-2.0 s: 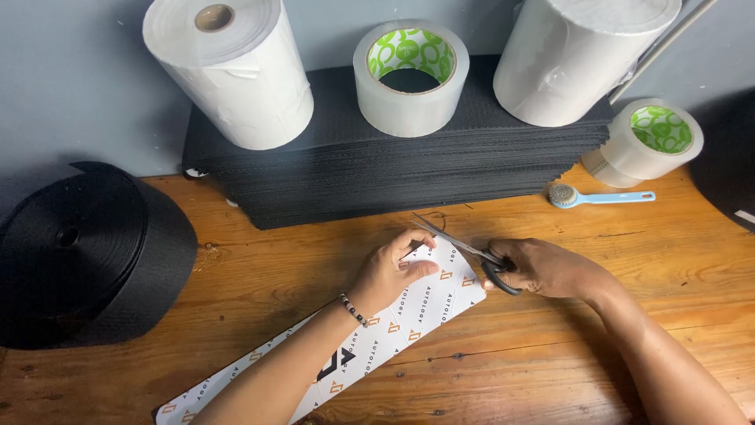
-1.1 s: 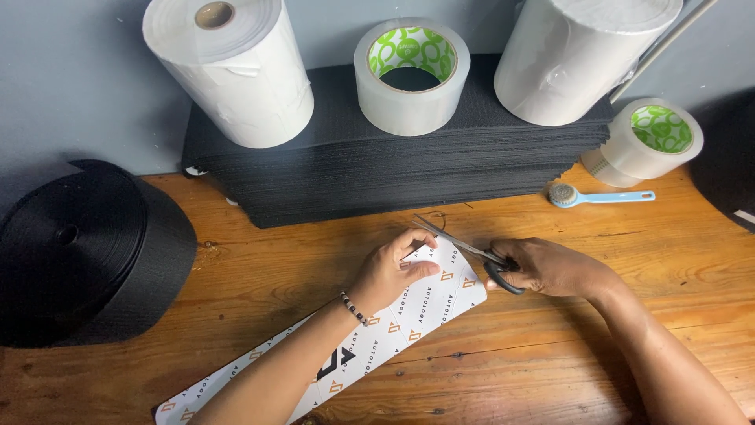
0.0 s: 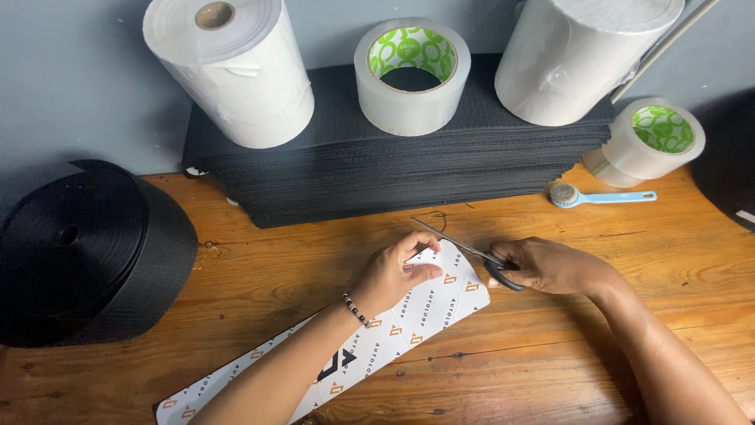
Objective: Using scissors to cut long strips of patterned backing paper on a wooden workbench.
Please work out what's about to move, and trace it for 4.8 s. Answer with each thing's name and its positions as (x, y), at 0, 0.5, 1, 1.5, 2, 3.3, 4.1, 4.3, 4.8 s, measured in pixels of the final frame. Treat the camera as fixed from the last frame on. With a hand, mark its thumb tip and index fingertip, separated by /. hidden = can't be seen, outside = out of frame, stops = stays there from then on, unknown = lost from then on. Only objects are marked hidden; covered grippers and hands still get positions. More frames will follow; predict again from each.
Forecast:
left hand: (441, 267)/(439, 243) (440, 270)/(429, 241) (438, 269)/(429, 264) (438, 268)/(428, 264) (436, 267)/(429, 262) (434, 266)/(421, 270) stops

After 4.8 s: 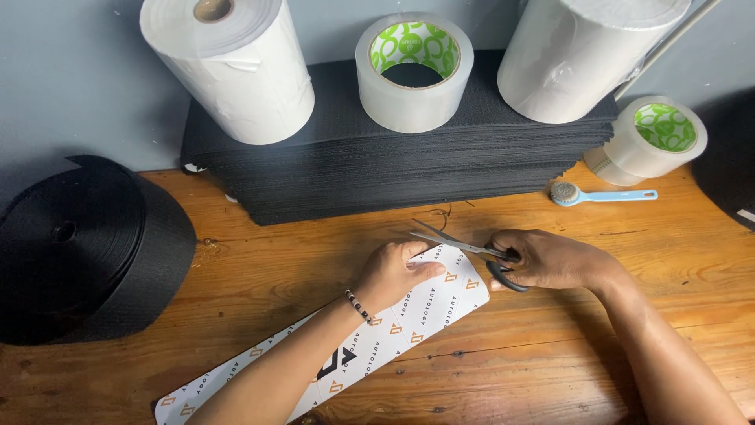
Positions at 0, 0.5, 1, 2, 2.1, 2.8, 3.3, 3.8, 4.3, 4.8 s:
black-handled scissors: (479, 249) (479, 250) (478, 249) (479, 250) (480, 249) (494, 238) (481, 227) (455, 228) (439, 227) (433, 227)
left hand: (439, 261)/(425, 267) (435, 263)/(426, 264) (437, 263)/(425, 266) (435, 262)/(426, 263) (437, 262)/(427, 264) (441, 268)/(426, 256) (432, 254)/(422, 256) (404, 246)/(394, 248) (385, 240)/(377, 243) (386, 243)/(375, 256)
right hand: (487, 286)/(502, 272) (489, 289)/(507, 272) (488, 287)/(507, 272) (496, 280)/(506, 270) (496, 277)/(508, 270) (522, 264)/(516, 269) (479, 258)/(489, 266) (467, 254)/(474, 246) (448, 254)/(456, 245) (441, 254)/(449, 246)

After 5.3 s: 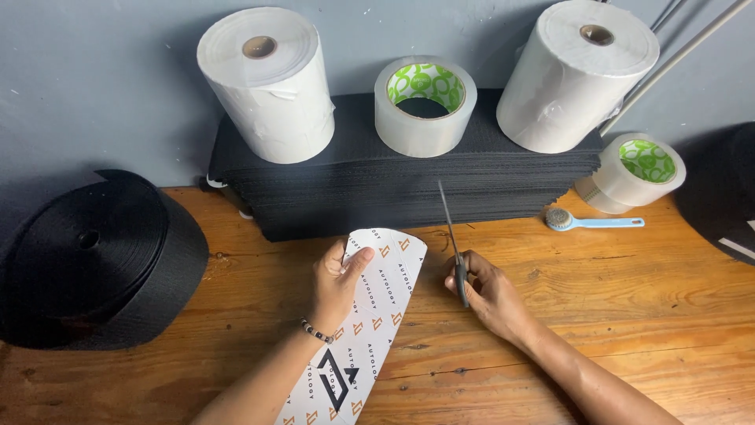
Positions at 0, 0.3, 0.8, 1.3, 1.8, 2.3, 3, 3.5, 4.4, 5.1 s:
left hand: (371, 243)/(364, 260) (374, 244)/(367, 259) (391, 259)/(382, 268) (408, 265)/(383, 278) (406, 269)/(385, 280) (407, 270)/(387, 277) (408, 271)/(390, 274) (388, 264)/(373, 284) stops

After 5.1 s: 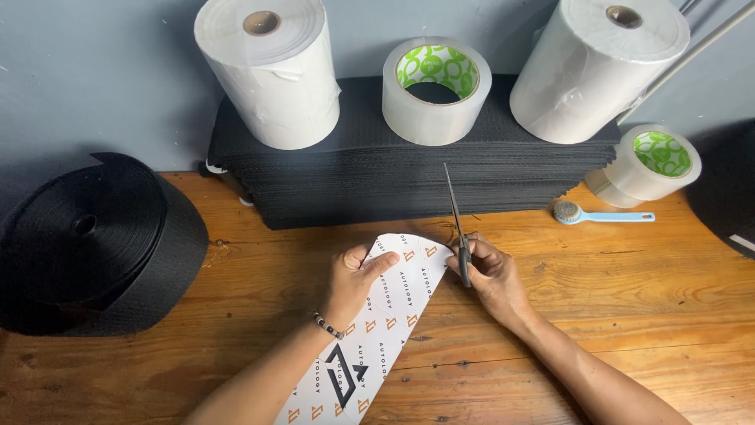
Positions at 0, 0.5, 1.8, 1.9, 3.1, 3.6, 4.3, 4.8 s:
black-handled scissors: (460, 233) (461, 233) (459, 233) (463, 234) (454, 262) stops
left hand: (391, 258)/(376, 276) (391, 256)/(374, 280) (411, 257)/(389, 267) (405, 254)/(383, 264) (394, 247)/(374, 262) stops
right hand: (445, 259)/(455, 265) (447, 259)/(454, 265) (448, 260)/(451, 259) (450, 262)/(452, 261) (450, 297)/(465, 287) stops

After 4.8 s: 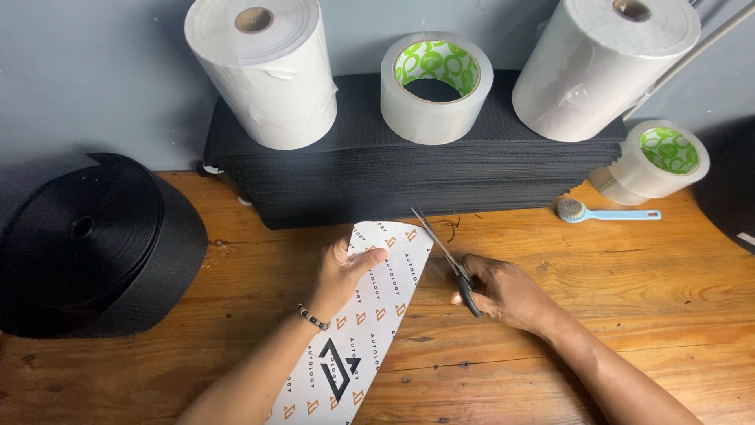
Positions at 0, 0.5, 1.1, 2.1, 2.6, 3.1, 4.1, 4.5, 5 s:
black-handled scissors: (452, 262) (453, 261) (454, 261) (461, 260) (464, 260) (474, 258) (468, 265) stops
left hand: (394, 249)/(374, 263) (393, 249)/(376, 260) (396, 251)/(378, 261) (398, 254)/(379, 265) (403, 258)/(383, 267) stops
right hand: (451, 299)/(468, 291) (452, 297)/(470, 290) (454, 297)/(472, 289) (467, 296)/(481, 282) (474, 286)/(487, 281) (474, 290)/(489, 276) (476, 302)/(489, 281) stops

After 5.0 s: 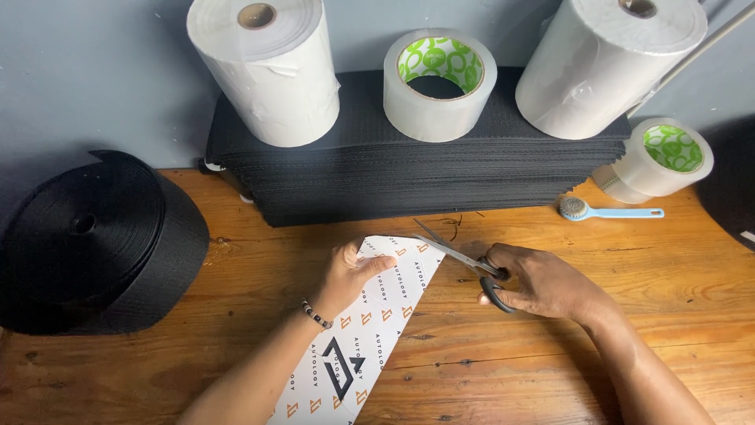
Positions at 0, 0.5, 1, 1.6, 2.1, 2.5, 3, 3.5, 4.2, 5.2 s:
black-handled scissors: (468, 262) (469, 262) (466, 262) (466, 263) (466, 261) (467, 262) (466, 261) (479, 250) (485, 245) (521, 252)
white patterned backing paper strip: (356, 331) (357, 330) (357, 331) (357, 331) (357, 331) (357, 331) (357, 331) (356, 332) (355, 330) (374, 352)
left hand: (404, 259)/(391, 265) (404, 259)/(392, 264) (402, 263)/(393, 264) (402, 262)/(394, 263) (407, 263)/(398, 263) (403, 265)/(394, 266) (408, 263)/(393, 269) (406, 264)/(392, 269) (402, 258)/(386, 262) (430, 281)/(414, 286)
right hand: (478, 298)/(490, 281) (478, 298)/(491, 280) (475, 303)/(493, 284) (474, 297)/(489, 280) (475, 298)/(489, 276) (479, 297)/(493, 278) (478, 298)/(494, 281) (481, 283)/(496, 267) (500, 273)/(512, 253) (457, 270)/(469, 306)

